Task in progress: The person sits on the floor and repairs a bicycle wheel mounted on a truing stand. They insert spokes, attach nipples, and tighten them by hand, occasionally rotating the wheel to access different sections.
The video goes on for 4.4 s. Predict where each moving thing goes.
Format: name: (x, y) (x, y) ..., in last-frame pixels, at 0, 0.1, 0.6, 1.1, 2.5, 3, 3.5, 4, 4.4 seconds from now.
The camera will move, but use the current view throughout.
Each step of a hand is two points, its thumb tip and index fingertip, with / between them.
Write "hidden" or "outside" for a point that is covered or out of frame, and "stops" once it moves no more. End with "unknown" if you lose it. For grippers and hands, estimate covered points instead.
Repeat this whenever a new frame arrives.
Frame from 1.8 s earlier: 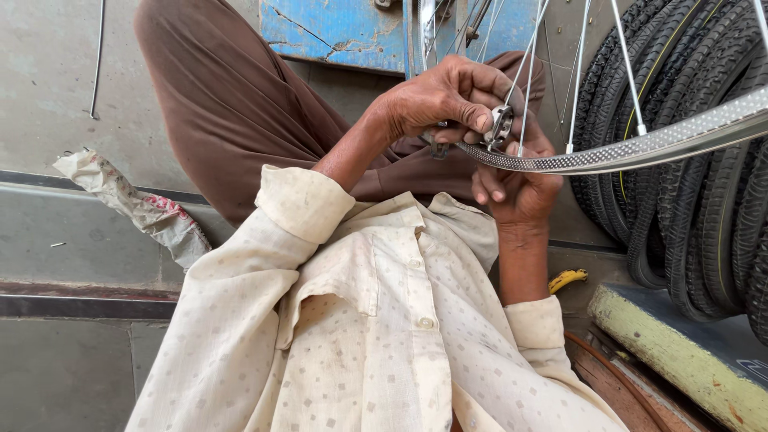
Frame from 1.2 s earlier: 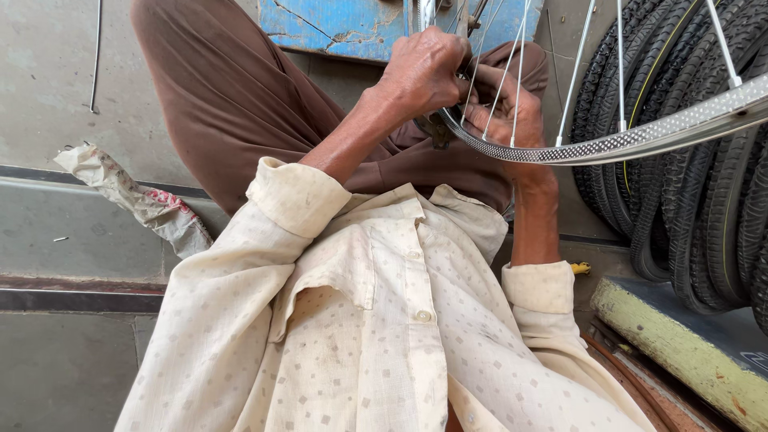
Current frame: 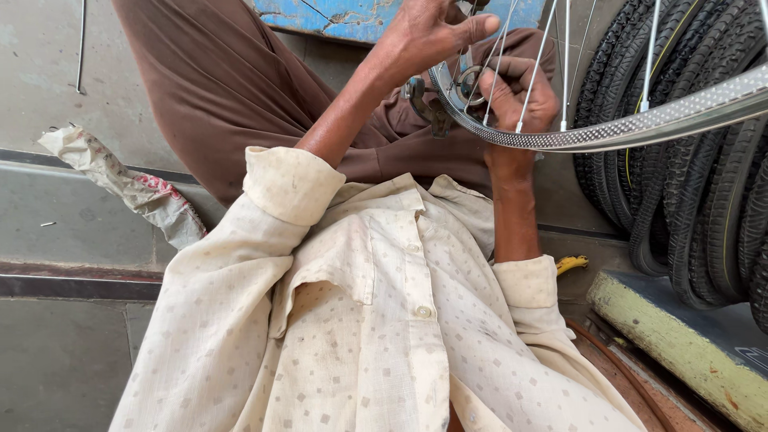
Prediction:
silver spoked bicycle wheel: (576, 72) (572, 75) (573, 73) (574, 72) (572, 69) (585, 57) (593, 41) (589, 47) (578, 62)
round metal spoke wrench: (472, 84) (477, 80) (473, 81) (471, 75) hidden (477, 99) (472, 83) (478, 56) (469, 85)
left hand: (492, 33)/(477, 1) (487, 31)/(470, 22) (501, 35)/(489, 10) (479, 25)/(479, 41) (498, 66)/(473, 52) (477, 99)/(497, 79) (484, 91)/(454, 61) (478, 68)/(469, 11) (501, 27)/outside
right hand: (488, 70)/(488, 66) (493, 68)/(490, 66) (476, 75)/(482, 59) (468, 75)/(479, 61) (490, 91)/(478, 79) (503, 118)/(477, 97) (484, 103)/(476, 73) (472, 82)/(469, 51) (475, 90)/(480, 77)

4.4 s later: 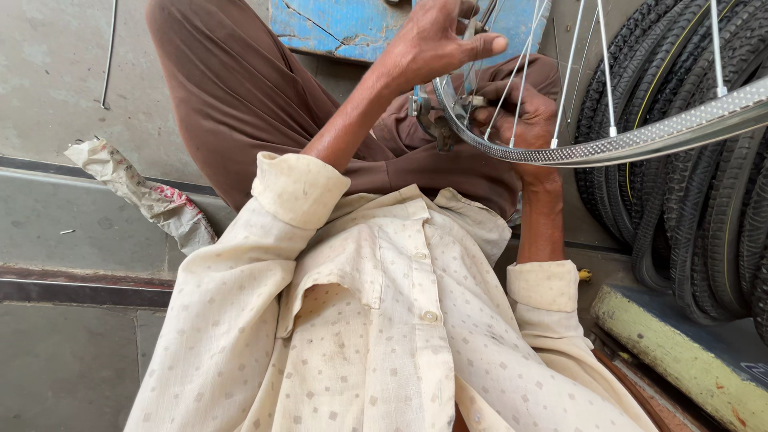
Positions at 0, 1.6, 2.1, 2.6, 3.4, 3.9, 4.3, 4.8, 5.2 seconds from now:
silver spoked bicycle wheel: (576, 82) outside outside outside (499, 10) (545, 52) (557, 106) (568, 141) (564, 139)
right hand: (479, 107)/(484, 95) (553, 151)/(528, 117) (473, 145)/(470, 113) outside unknown

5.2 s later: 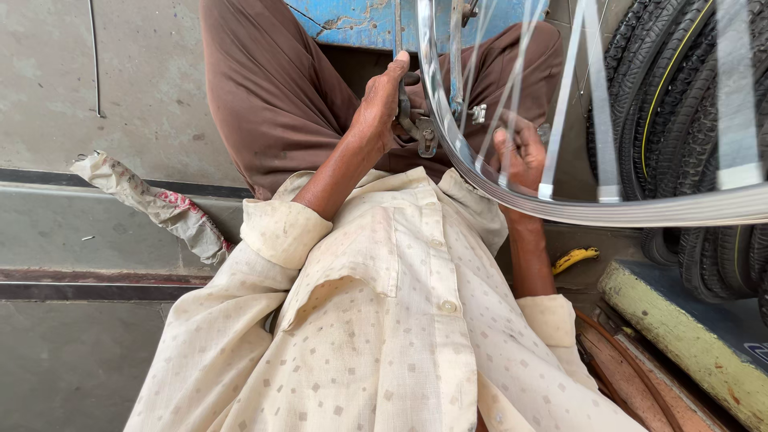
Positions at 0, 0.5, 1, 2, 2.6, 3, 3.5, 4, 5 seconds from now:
silver spoked bicycle wheel: (582, 110) (548, 103) (351, 68) (351, 75) (339, 37) (420, 50) (431, 20) outside outside
left hand: (400, 56)/(418, 81) (359, 7)/outside (266, 170)/(265, 75) (416, 177)/(421, 107) (407, 191)/(400, 162) (384, 187)/(375, 177) (520, 132)/(524, 76) (453, 28)/outside (357, 81)/(377, 62)
right hand: (499, 129)/(501, 112) (483, 101)/(480, 83) (458, 103)/(451, 79) (437, 109)/(442, 76) (411, 90)/(416, 65) (430, 76)/(428, 61) (422, 87)/(425, 65) (407, 42)/(409, 16) (443, 64)/(442, 46)

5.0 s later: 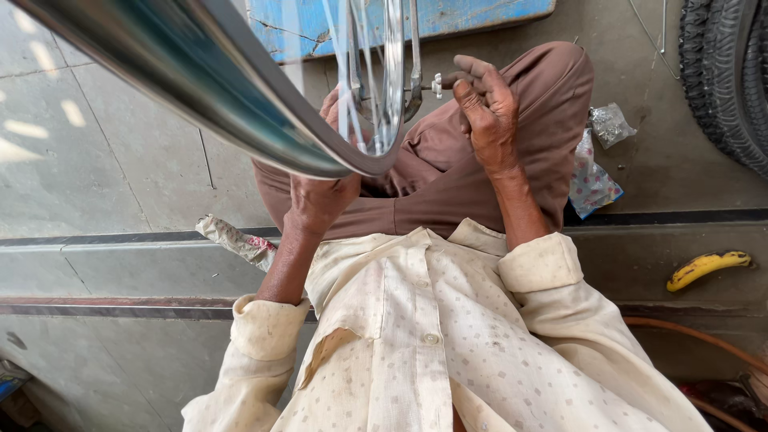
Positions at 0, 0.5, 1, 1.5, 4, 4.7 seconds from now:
silver spoked bicycle wheel: (264, 78) (253, 78) (297, 83) (285, 81) outside (592, 5)
round metal spoke wrench: hidden hidden hidden hidden (428, 14) (449, 56)
left hand: (357, 134)/(363, 114) (255, 231)/(192, 152) (367, 162)/(369, 139) (386, 168)/(386, 146) outside (456, 40)/(464, 34)
right hand: (459, 83)/(460, 63) (472, 64)/(469, 54) (467, 72)/(466, 62) (476, 80)/(476, 69) (439, 28)/outside (435, 72)/(445, 50)

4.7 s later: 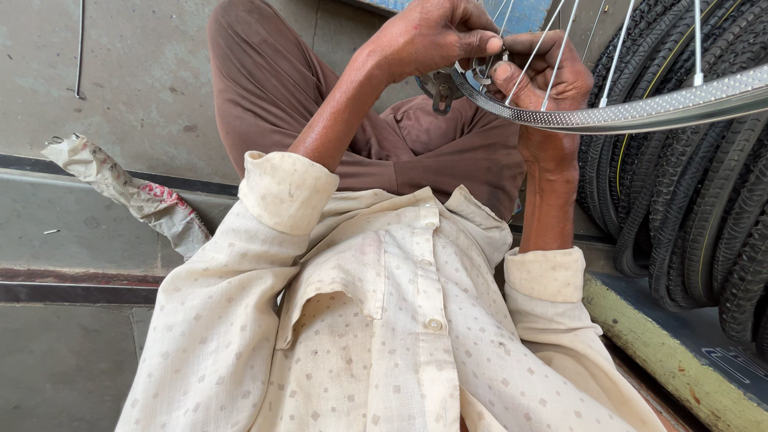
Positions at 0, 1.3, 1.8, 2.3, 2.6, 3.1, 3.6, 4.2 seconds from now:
silver spoked bicycle wheel: (582, 66) (592, 46) (582, 56) (583, 58) (579, 57) (578, 56) (585, 49) (597, 39)
round metal spoke wrench: (498, 58) (502, 67) (512, 65) (482, 52) (480, 54) (470, 58) (487, 63) (511, 69)
left hand: (500, 46)/(496, 43) (513, 78)/(508, 50) (533, 3)/outside outside/(507, 2) (488, 41)/(492, 24) (487, 45)/(480, 26) (497, 40)/(476, 25) (511, 79)/(516, 51)
right hand: (503, 67)/(512, 51) (523, 72)/(512, 23) (513, 63)/(517, 40) (496, 47)/(503, 41) (490, 58)/(499, 50) (483, 61)/(495, 37) (496, 65)/(487, 49) (523, 102)/(523, 59)

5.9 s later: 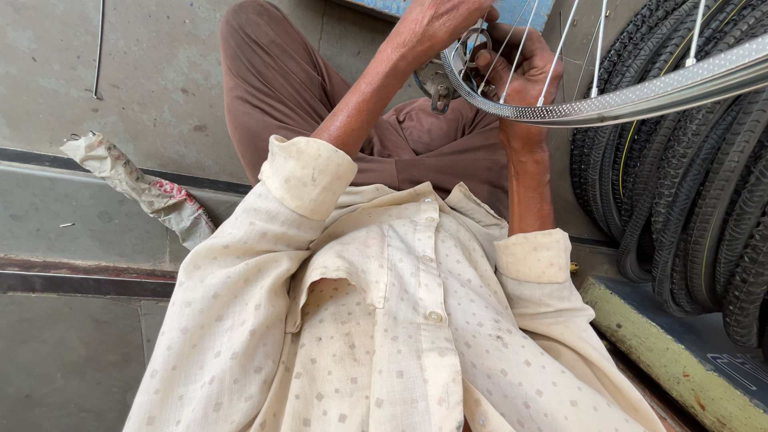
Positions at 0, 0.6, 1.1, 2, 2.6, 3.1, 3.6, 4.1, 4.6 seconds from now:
silver spoked bicycle wheel: hidden (585, 50) (598, 33) (594, 36) (592, 36) (596, 31) (591, 41) (577, 42) (579, 44)
round metal spoke wrench: (476, 48) (476, 66) (482, 66) (483, 60) (479, 68) (476, 64) (473, 59) (474, 66) (487, 70)
right hand: (481, 51)/(489, 30) (500, 71)/(508, 42) (504, 61)/(487, 63) (497, 61)/(501, 45) (508, 64)/(490, 61) (497, 73)/(483, 53) (491, 73)/(478, 46) (495, 62)/(485, 62) (506, 90)/(483, 61)

